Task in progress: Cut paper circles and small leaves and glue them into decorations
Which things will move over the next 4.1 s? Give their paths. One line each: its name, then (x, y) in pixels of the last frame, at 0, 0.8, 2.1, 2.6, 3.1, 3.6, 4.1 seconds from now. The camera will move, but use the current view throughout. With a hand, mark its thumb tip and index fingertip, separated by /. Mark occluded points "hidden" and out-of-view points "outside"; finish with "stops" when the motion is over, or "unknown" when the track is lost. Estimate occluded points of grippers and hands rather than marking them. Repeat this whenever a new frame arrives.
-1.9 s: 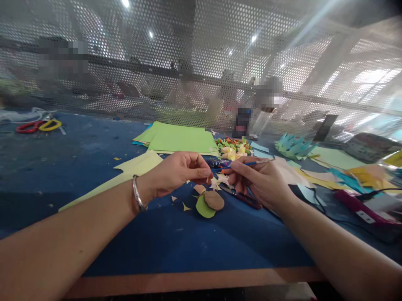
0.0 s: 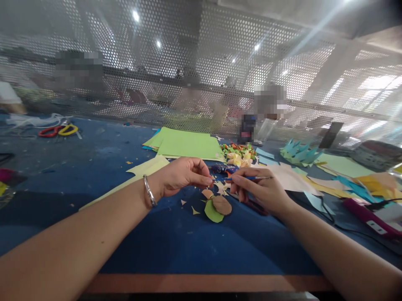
tiny tan paper piece: (210, 184) (212, 181) (214, 177) (210, 171) (209, 169) stops
left hand: (218, 183)/(209, 177) (215, 182)/(215, 167) (216, 175)/(213, 168) (209, 170)/(208, 161) (210, 171)/(210, 159) (206, 168)/(202, 154) (209, 170)/(204, 156)
right hand: (232, 175)/(233, 187) (231, 180)/(230, 185) (234, 177)/(233, 181) (242, 170)/(242, 177) (241, 170)/(241, 179) (243, 168)/(243, 177) (237, 171)/(241, 182)

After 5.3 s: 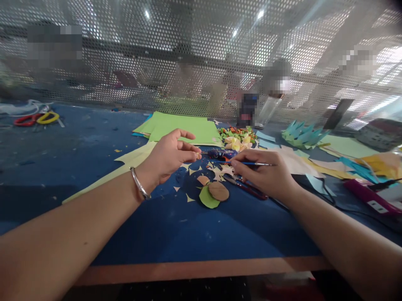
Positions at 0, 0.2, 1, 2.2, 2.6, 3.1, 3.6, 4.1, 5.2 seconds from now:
thin blue paintbrush: (240, 162) (240, 162) (245, 159) (245, 161) (244, 161) (245, 161) (244, 168) (241, 170) (242, 173)
tiny tan paper piece: (199, 154) (199, 154) (203, 155) (199, 155) (202, 155) (201, 152) (203, 149) stops
left hand: (201, 156)/(195, 139) (201, 158)/(196, 140) (205, 157)/(199, 143) (202, 157)/(198, 143) (206, 158)/(201, 144) (208, 157)/(200, 138) (209, 156)/(197, 138) (207, 152)/(197, 136) (208, 151)/(203, 132)
right hand: (234, 163)/(234, 170) (233, 163)/(235, 171) (237, 159)/(239, 168) (237, 160)/(236, 169) (235, 162)/(235, 170) (237, 160)/(235, 168) (234, 167)/(229, 167) (235, 171)/(228, 167) (235, 175)/(233, 172)

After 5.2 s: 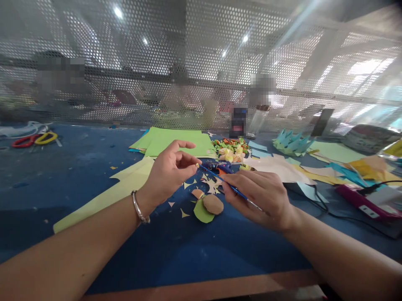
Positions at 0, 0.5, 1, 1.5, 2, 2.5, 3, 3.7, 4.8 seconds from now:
thin blue paintbrush: (232, 187) (237, 188) (236, 188) (238, 188) (238, 189) (238, 189) (238, 188) (240, 182) (269, 165)
tiny tan paper piece: (198, 164) (197, 162) (198, 160) (197, 157) (196, 156) (196, 157) (194, 156) hidden hidden
jagged peach paper offcut: (215, 185) (215, 185) (215, 185) (215, 185) (215, 185) (215, 185) (215, 185) (215, 185) (225, 180)
left hand: (200, 167)/(195, 149) (203, 166)/(196, 147) (202, 163)/(194, 145) (201, 161)/(191, 137) (200, 160)/(192, 138) (197, 159)/(191, 138) (197, 157)/(189, 139) (182, 182)/(188, 165) (222, 185)/(216, 181)
right hand: (226, 189)/(224, 187) (229, 187)/(227, 184) (228, 187)/(226, 183) (231, 186)/(226, 182) (229, 188)/(225, 183) (229, 188)/(226, 183) (230, 188)/(226, 184) (230, 181)/(229, 186) (253, 165)/(258, 174)

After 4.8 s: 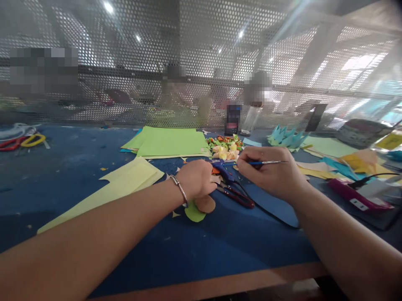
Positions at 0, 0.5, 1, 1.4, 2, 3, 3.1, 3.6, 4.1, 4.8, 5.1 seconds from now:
thin blue paintbrush: (254, 163) (260, 154) (262, 151) (227, 189) (216, 202) stops
jagged peach paper offcut: (215, 179) (214, 156) (208, 125) hidden hidden hidden hidden hidden hidden hidden hidden
folded peach paper circle: (189, 194) (189, 194) (189, 194) (189, 194) (189, 194) (180, 209) (180, 207) (197, 181) (201, 186) (201, 190) (201, 190)
left hand: (214, 184)/(208, 180) (207, 162)/(207, 166) (206, 131)/(209, 129) (182, 183)/(188, 182) (175, 192)/(183, 193) (184, 206)/(184, 203) (183, 203)/(183, 204) (203, 180)/(202, 178) (200, 185)/(199, 184) (203, 187)/(202, 186) (203, 187)/(201, 186)
right hand: (242, 163)/(247, 172) (249, 155)/(251, 164) (251, 152)/(254, 162) (223, 189)/(223, 194) (222, 185)/(223, 188) (217, 186)/(218, 190) (217, 186)/(218, 190) (207, 188)/(209, 186) (206, 188)/(207, 187) (206, 185)/(207, 191) (207, 185)/(207, 191)

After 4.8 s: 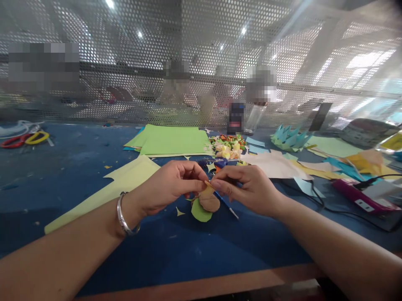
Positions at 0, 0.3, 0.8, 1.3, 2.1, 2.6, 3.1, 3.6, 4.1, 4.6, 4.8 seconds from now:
folded peach paper circle: (207, 189) (206, 189) (208, 187) (206, 183) (209, 178) (210, 174) (210, 174) (209, 175) (210, 176) (212, 175) (215, 173)
left hand: (209, 186)/(208, 185) (209, 186)/(207, 185) (210, 186)/(206, 184) (209, 185)/(207, 179) (209, 178)/(207, 174) (205, 174)/(207, 174) (204, 175)/(208, 174) (208, 184)/(206, 178) (206, 182)/(207, 183) (210, 182)/(218, 184) (207, 186)/(221, 177)
right hand: (212, 183)/(212, 189) (213, 184)/(213, 189) (215, 183)/(211, 181) (219, 186)/(211, 182) (220, 182)/(213, 182) (218, 178)/(215, 179) (219, 175)/(213, 177) (218, 177)/(213, 178) (217, 180)/(216, 183) (218, 174)/(218, 178) (219, 170)/(217, 175)

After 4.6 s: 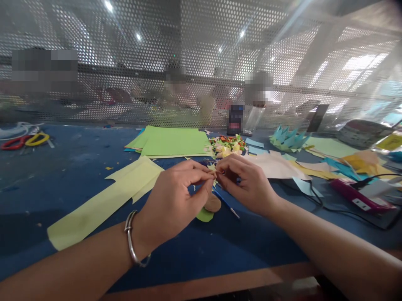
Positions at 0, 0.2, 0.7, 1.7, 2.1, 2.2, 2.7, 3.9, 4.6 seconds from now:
left hand: (212, 183)/(219, 184) (209, 186)/(222, 178) (211, 191)/(224, 183) (216, 185)/(210, 172) (215, 184)/(208, 163) (215, 186)/(208, 164) (214, 181)/(208, 165) (212, 177)/(208, 173) (218, 188)/(212, 183)

